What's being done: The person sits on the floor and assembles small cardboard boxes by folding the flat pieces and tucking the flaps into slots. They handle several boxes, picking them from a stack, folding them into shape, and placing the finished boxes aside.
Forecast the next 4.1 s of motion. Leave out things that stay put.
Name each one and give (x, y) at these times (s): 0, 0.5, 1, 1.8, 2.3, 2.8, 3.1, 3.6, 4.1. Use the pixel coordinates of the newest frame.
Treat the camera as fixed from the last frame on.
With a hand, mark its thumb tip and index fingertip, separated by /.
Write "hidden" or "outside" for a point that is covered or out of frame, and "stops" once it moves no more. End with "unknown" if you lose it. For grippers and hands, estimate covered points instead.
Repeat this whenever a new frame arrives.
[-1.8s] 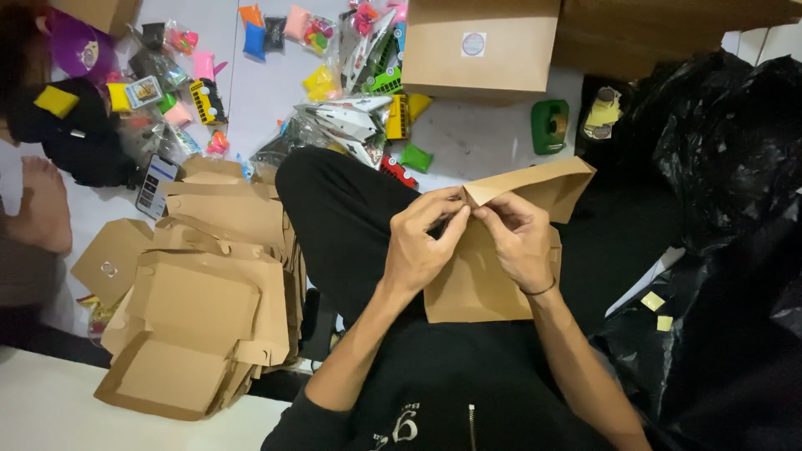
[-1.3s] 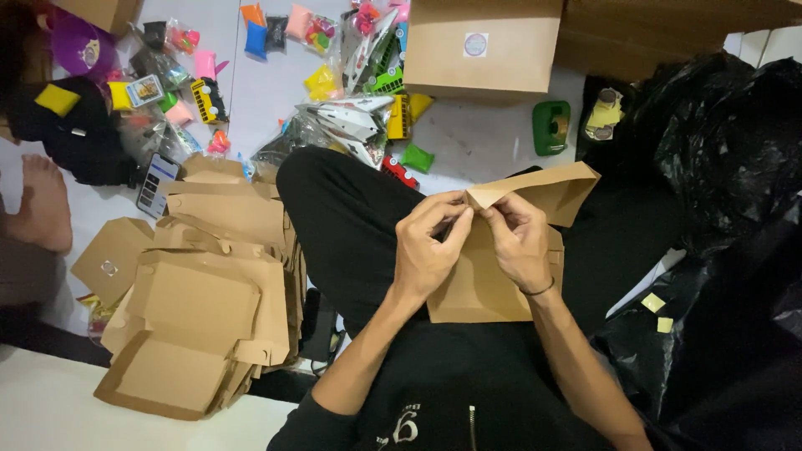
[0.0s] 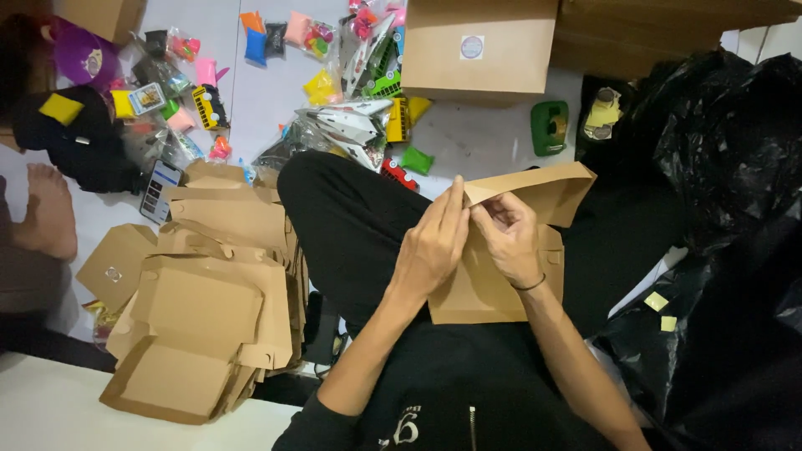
brown cardboard clamshell box: (505, 247) (514, 248) (500, 238) (490, 222) (498, 217) (500, 211) (496, 206) (461, 192) (480, 188)
left hand: (467, 208)/(462, 174) (460, 204)/(457, 170) (441, 171)/(437, 146) (415, 159)/(429, 132) (420, 224)/(432, 183) (444, 222)/(449, 228) (449, 213)/(451, 225) (407, 225)/(389, 217) (532, 199)/(522, 209)
right hand: (472, 209)/(470, 201) (464, 210)/(466, 202) (570, 175)/(570, 161) (588, 201)/(566, 168) (539, 226)/(545, 218) (539, 214)/(551, 216) (533, 211)/(544, 216) (544, 229)/(544, 220) (560, 235)/(553, 232)

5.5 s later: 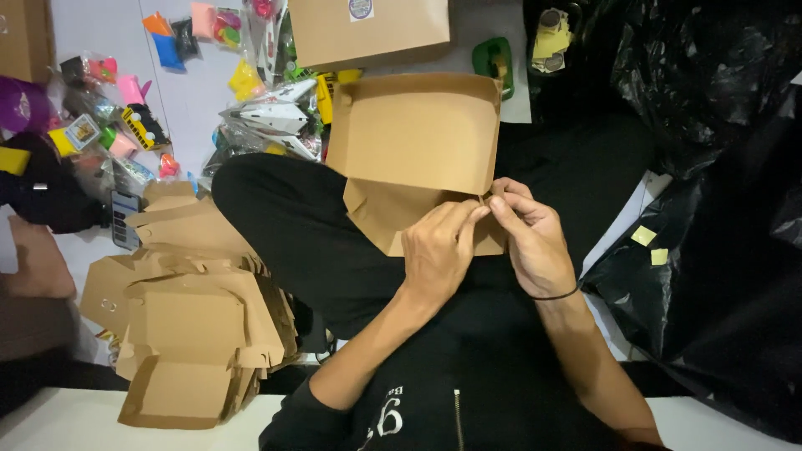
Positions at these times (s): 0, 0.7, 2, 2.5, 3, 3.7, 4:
left hand: (485, 207)/(483, 210) (481, 204)/(474, 198) (465, 206)/(469, 211) (471, 211)/(475, 212) (478, 211)/(481, 210) (486, 224)/(495, 206) (393, 167)/(362, 158)
right hand: (488, 202)/(479, 207) (482, 197)/(472, 204) (469, 201)/(473, 195) (471, 201)/(473, 192) (476, 199)/(479, 197) (471, 191)/(481, 176) (482, 193)/(496, 177)

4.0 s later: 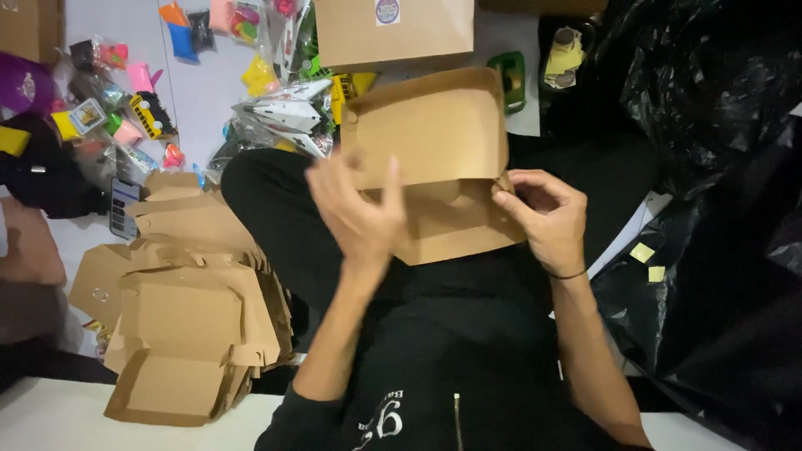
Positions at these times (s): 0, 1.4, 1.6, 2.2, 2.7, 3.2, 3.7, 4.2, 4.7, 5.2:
brown cardboard clamshell box: (432, 172) (459, 198) (454, 193) (438, 194) (429, 202) (413, 160) (425, 169) (420, 205) (418, 209) (416, 202)
left hand: (405, 165)/(375, 153) (408, 219)/(410, 202) (406, 219)/(408, 204) (392, 209)/(380, 187) (361, 241)/(361, 202) (486, 252)/(477, 239) (465, 178)/(466, 177) (463, 215)/(440, 190) (467, 229)/(453, 206) (469, 225)/(460, 205)
right hand: (489, 196)/(503, 181) (481, 227)/(489, 186) (480, 217)/(494, 195) (484, 188)/(497, 164) (491, 183)/(497, 176) (489, 174)/(482, 174) (482, 203)/(514, 177) (496, 193)/(496, 195) (491, 192)/(493, 192) (492, 197)/(493, 190)

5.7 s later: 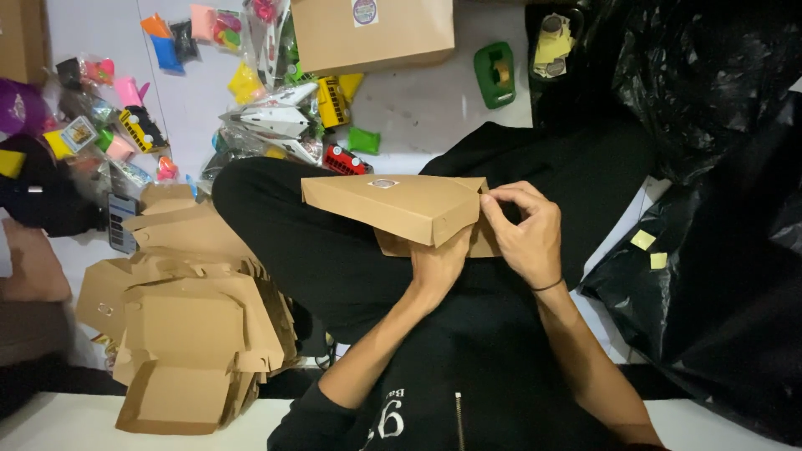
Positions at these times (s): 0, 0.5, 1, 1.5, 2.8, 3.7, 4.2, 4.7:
brown cardboard clamshell box: (409, 212) (410, 209) (411, 207) (412, 210) (410, 208) (452, 168) (453, 179) (449, 203)
left hand: (475, 225)/(461, 213) (478, 218)/(445, 188) (484, 216)/(448, 190) (460, 216)/(453, 210) (475, 205)/(463, 193) (366, 209)/(368, 191) (356, 221)/(354, 194) (355, 237)/(358, 213)
right hand: (486, 198)/(485, 197) (489, 192)/(488, 192) (486, 194)/(486, 192) (487, 195)/(486, 194) (484, 203)/(487, 186) (505, 190)/(510, 178) (498, 190)/(507, 179) (365, 229)/(382, 223)

